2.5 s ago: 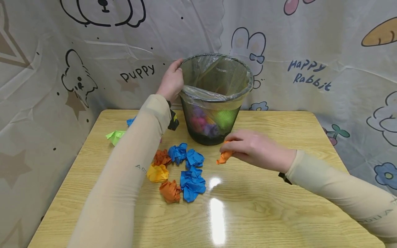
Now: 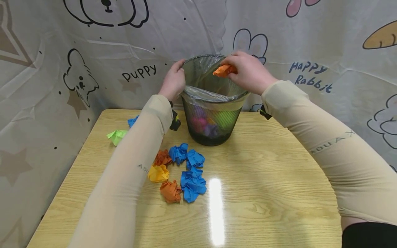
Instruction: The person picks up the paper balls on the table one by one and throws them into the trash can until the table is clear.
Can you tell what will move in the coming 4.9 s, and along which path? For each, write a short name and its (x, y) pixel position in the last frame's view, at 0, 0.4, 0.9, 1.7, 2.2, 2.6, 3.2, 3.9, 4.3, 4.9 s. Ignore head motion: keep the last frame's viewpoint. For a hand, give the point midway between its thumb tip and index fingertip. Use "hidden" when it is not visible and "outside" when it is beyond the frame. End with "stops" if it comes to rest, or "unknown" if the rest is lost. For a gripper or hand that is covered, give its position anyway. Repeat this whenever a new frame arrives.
right hand: (220, 73) (217, 75) (211, 71) (212, 74) (213, 85) (212, 99) (206, 140) (201, 161) (193, 159) (199, 162)

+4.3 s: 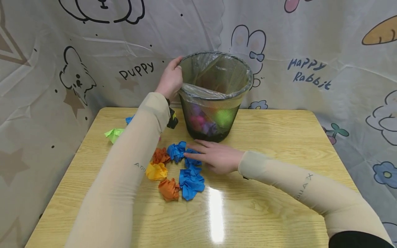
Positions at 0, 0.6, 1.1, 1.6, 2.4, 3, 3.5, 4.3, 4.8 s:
blue crumpled paper ball: (193, 159) (198, 159) (203, 162) (207, 166) (212, 156) (215, 148) (219, 135) (240, 67) (232, 67)
right hand: (192, 157) (197, 160) (199, 165) (201, 166) (208, 155) (212, 148) (215, 136) (233, 71) (224, 68)

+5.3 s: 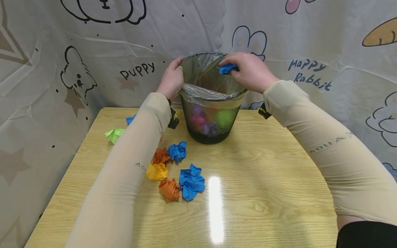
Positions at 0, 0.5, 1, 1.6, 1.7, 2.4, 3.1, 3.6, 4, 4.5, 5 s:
blue crumpled paper ball: (228, 69) (218, 96) (210, 121) stops
right hand: (220, 70) (213, 68) (214, 64) (216, 70) (216, 73) (215, 95) (211, 129) (204, 150) (197, 165) (188, 182) (185, 187)

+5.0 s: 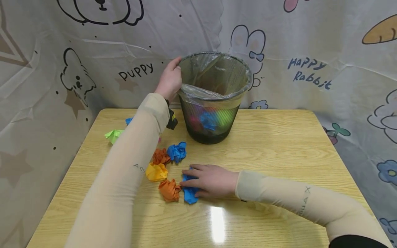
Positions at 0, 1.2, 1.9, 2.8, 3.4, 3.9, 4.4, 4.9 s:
large blue crumpled paper ball: (190, 189) (202, 190) (204, 184) (216, 147) (237, 114) (246, 74) (230, 61) (222, 71)
right hand: (183, 187) (195, 183) (197, 176) (211, 143) (230, 107) (238, 71) (225, 57) (217, 67)

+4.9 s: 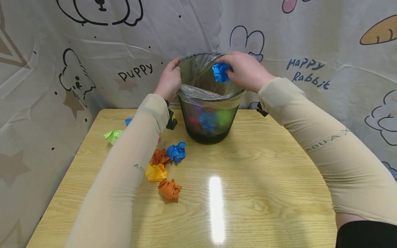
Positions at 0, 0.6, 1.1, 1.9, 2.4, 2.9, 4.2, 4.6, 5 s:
large blue crumpled paper ball: (221, 72) (219, 74) (222, 115) (222, 115) (222, 115) (222, 115) hidden hidden hidden
left hand: (175, 63) (175, 63) (175, 63) (175, 63) (175, 63) (167, 64) (160, 114) (173, 142) (183, 153)
right hand: (216, 68) (214, 70) (215, 62) (230, 51) (232, 63) stops

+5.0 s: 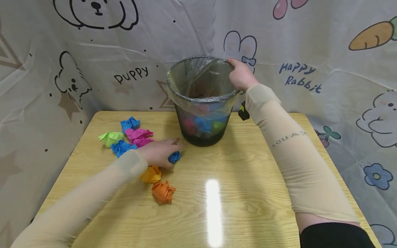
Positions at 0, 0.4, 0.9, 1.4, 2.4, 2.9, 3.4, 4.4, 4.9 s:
blue crumpled paper ball: (174, 156) (177, 156) (179, 158) (180, 158) (172, 129) (176, 105) (187, 78) (194, 81) hidden
left hand: (177, 155) (178, 157) (179, 159) (181, 160) (177, 134) (181, 110) (191, 83) (197, 82) (200, 74)

